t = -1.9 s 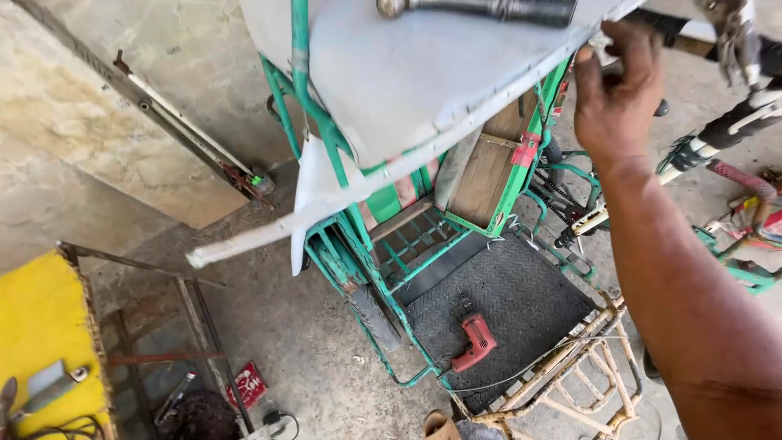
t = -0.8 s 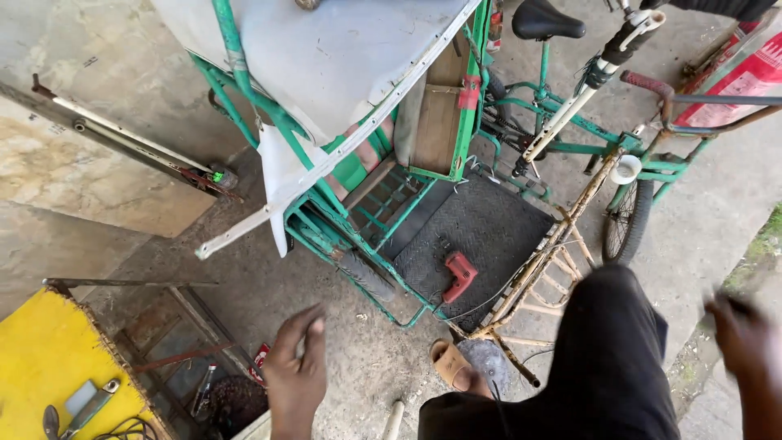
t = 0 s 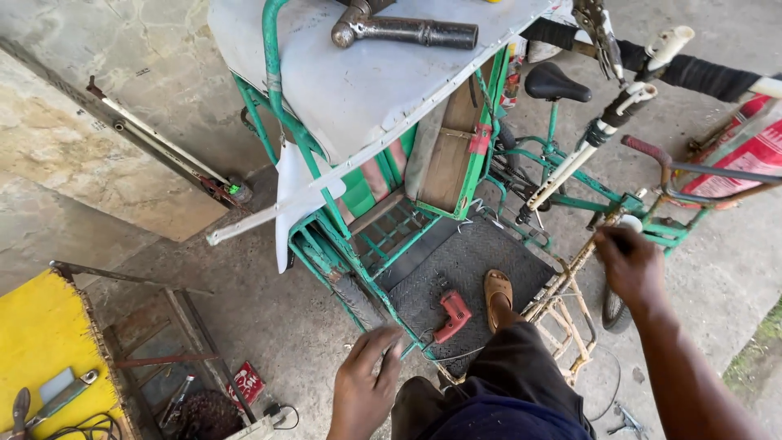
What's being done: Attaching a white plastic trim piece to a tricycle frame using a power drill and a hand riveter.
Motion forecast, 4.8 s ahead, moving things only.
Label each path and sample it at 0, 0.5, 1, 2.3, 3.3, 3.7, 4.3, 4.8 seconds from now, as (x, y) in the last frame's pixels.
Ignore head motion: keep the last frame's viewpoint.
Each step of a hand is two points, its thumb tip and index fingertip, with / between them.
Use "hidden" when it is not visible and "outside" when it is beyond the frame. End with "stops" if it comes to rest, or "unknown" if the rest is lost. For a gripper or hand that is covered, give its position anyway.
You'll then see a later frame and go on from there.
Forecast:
white plastic trim strip: (434, 99) (465, 71) (464, 81) (471, 58) (496, 39) (493, 37) (484, 46) (477, 59)
steel nail: hidden hidden hidden hidden hidden hidden (503, 67) (487, 71)
left hand: (397, 351)/(400, 332) (444, 114)/(438, 91) (445, 98)/(444, 88) (439, 97)/(437, 88) (467, 69)/(458, 63) (463, 66)/(457, 58) (453, 84)/(458, 59) (446, 96)/(456, 69)
right hand: (599, 236)/(598, 230) (507, 49)/(510, 41) (503, 58)/(509, 61) (501, 46)/(530, 54) outside outside (512, 44)/(505, 36) (504, 48)/(516, 53)

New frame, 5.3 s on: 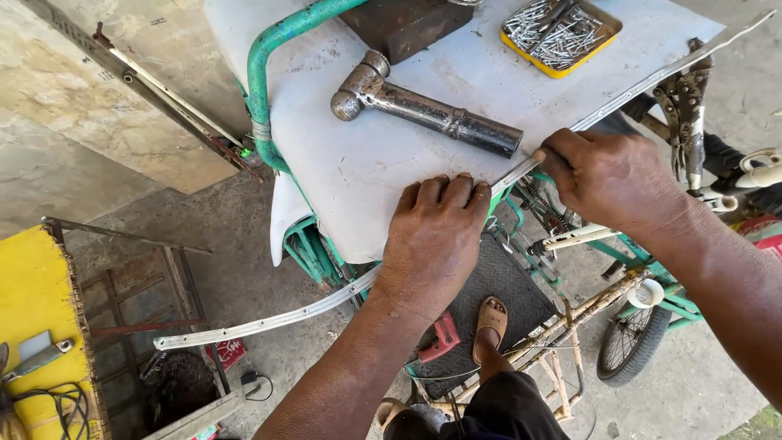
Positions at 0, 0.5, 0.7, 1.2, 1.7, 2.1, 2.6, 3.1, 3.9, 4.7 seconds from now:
white plastic trim strip: (507, 180) (507, 180) (508, 178) (519, 168) (528, 161) (533, 154) (524, 156) stops
steel nail: (533, 158) (527, 151) (530, 154) (583, 115) (532, 64) stops
left hand: (465, 218)/(482, 185) (467, 210)/(480, 182) (461, 214)/(481, 183) (466, 213)/(482, 181) (465, 212)/(483, 181) (475, 205)/(484, 179) (476, 200)/(482, 176) (474, 201)/(481, 176) (471, 212)/(481, 176) (470, 206)/(484, 179)
right hand: (540, 150)/(556, 153) (537, 147)/(546, 163) (544, 153)/(548, 171) (588, 115)/(601, 132) (528, 63)/(529, 60) (560, 31)/(541, 17) (562, 38)/(564, 28) (568, 36)/(554, 28) (548, 70)/(528, 55) (588, 19)/(560, 15)

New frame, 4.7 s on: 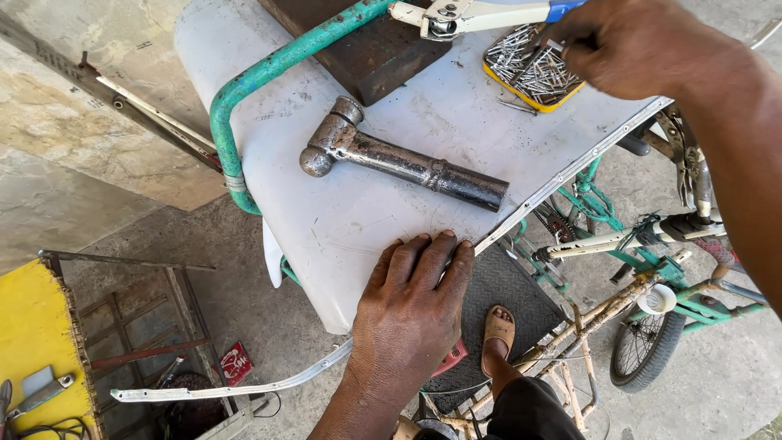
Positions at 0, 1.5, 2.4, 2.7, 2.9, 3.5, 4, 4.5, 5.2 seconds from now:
white plastic trim strip: (506, 225) (484, 237) (490, 247) (495, 243) (501, 245) (523, 229) (544, 174) stops
metal ball-peen hammer: (400, 161) (400, 161) (400, 161) (400, 161) (400, 161) (400, 161) (381, 121) (381, 119) (392, 112)
steel nail: (518, 108) (518, 108) (518, 108) (518, 108) (518, 108) (518, 108) (518, 108) (525, 114) (567, 189)
aluminium blind rivet: (553, 46) (535, 204) (531, 203) (538, 205) (537, 206) (531, 209) (556, 71) hidden hidden
left hand: (452, 275)/(466, 246) (450, 277)/(449, 268) (449, 274)/(456, 264) (467, 278)/(460, 246) (485, 273)/(467, 237) (527, 217)/(510, 198) (497, 135)/(499, 94) (497, 136)/(503, 119) (514, 190)/(533, 170)
right hand: (577, 50)/(548, 43) (549, 203)/(562, 210) (539, 211)/(557, 214) (547, 222)/(540, 204) (537, 217)/(542, 197) (535, 209)/(541, 206) (556, 75)/(562, 63) (532, 113)/(528, 103) (573, 201)/(565, 187)

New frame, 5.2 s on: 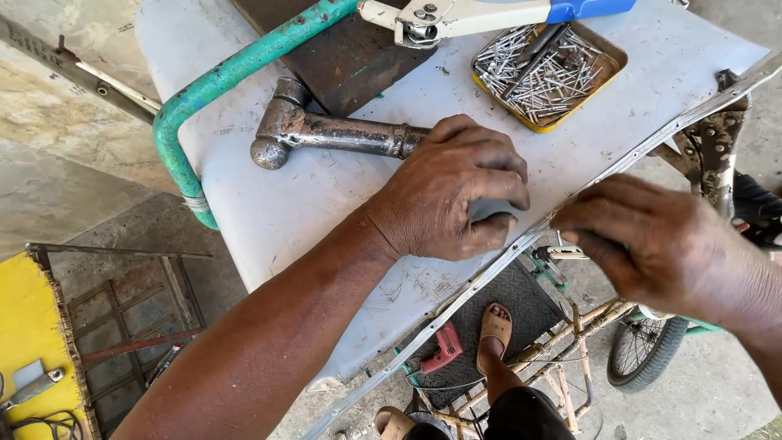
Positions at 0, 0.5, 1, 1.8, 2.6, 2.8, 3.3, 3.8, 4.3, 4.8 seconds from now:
white plastic trim strip: (507, 257) (494, 272) (475, 280) (483, 266) (488, 282) (486, 277) (480, 285) (475, 286) (491, 248) (499, 228)
steel nail: (560, 236) (523, 251) (521, 260) (525, 238) (520, 247) (521, 248) (556, 185) (592, 123) (629, 60) hidden
left hand: (501, 227)/(524, 205) (504, 259)/(521, 240) (504, 264)/(522, 253) (499, 291)/(552, 192) (493, 286)/(550, 197) (494, 278)/(556, 195) (501, 288)/(558, 184) (496, 283)/(557, 185) (492, 287)/(550, 194) (489, 291)/(541, 204)
right hand: (569, 241)/(560, 226) (552, 255)/(535, 249) (532, 265)/(559, 300) (532, 236)/(562, 271) (525, 250)/(554, 276) (527, 249)/(548, 284) (525, 247)/(543, 278) (520, 250)/(549, 291) (654, 66)/(654, 69) (591, 70)/(597, 51)

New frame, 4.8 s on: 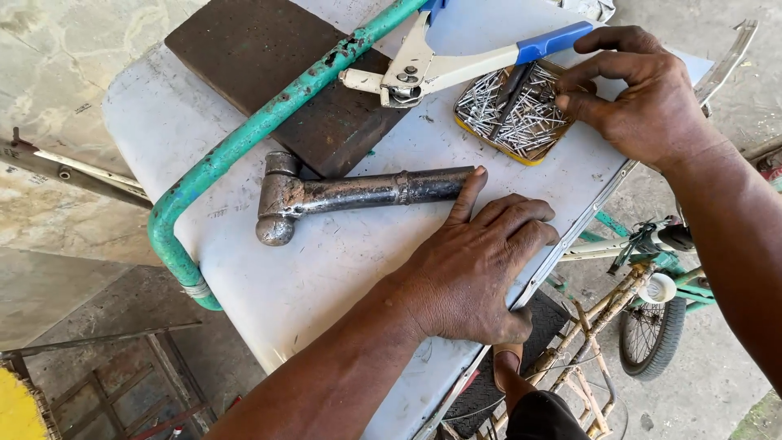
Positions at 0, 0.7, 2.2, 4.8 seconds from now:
white plastic trim strip: (532, 287) (528, 296) (516, 300) (516, 298)
aluminium blind rivet: hidden (552, 68) (526, 289) (546, 289)
left hand: (515, 331)/(549, 238) (517, 331)/(549, 238) (518, 323)/(548, 257) (548, 298)/(539, 284)
right hand: (562, 101)/(564, 84) (567, 65)/(570, 69) (536, 285)/(542, 287) unknown

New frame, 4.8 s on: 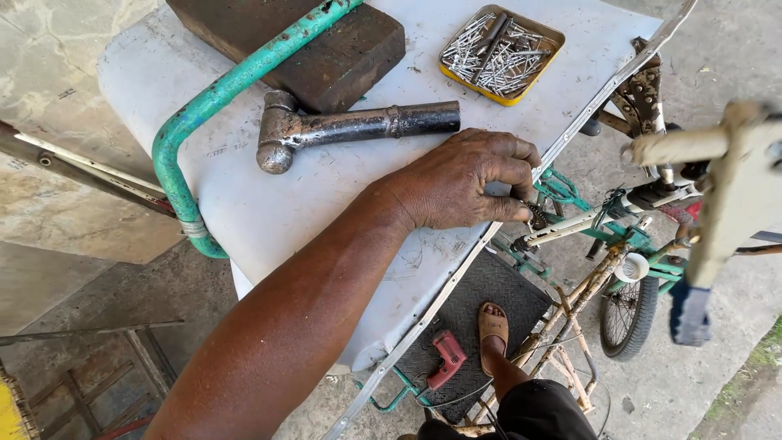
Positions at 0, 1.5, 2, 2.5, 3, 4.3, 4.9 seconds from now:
white plastic trim strip: (503, 218) (504, 225) (501, 230) (499, 232) (499, 233) (523, 201) (523, 201)
hand riveter with blue grips: hidden (687, 228) (648, 239) (653, 233) (656, 226) (559, 8) (532, 19)
aluminium blind rivet: (530, 205) (534, 207) (524, 206) hidden hidden (520, 103) hidden
left hand: (533, 213)/(524, 202) (525, 219)/(537, 208) (512, 225)/(527, 208) (513, 225)/(524, 202) (514, 227)/(521, 205) (523, 113)/(521, 103) (499, 97)/(511, 84)

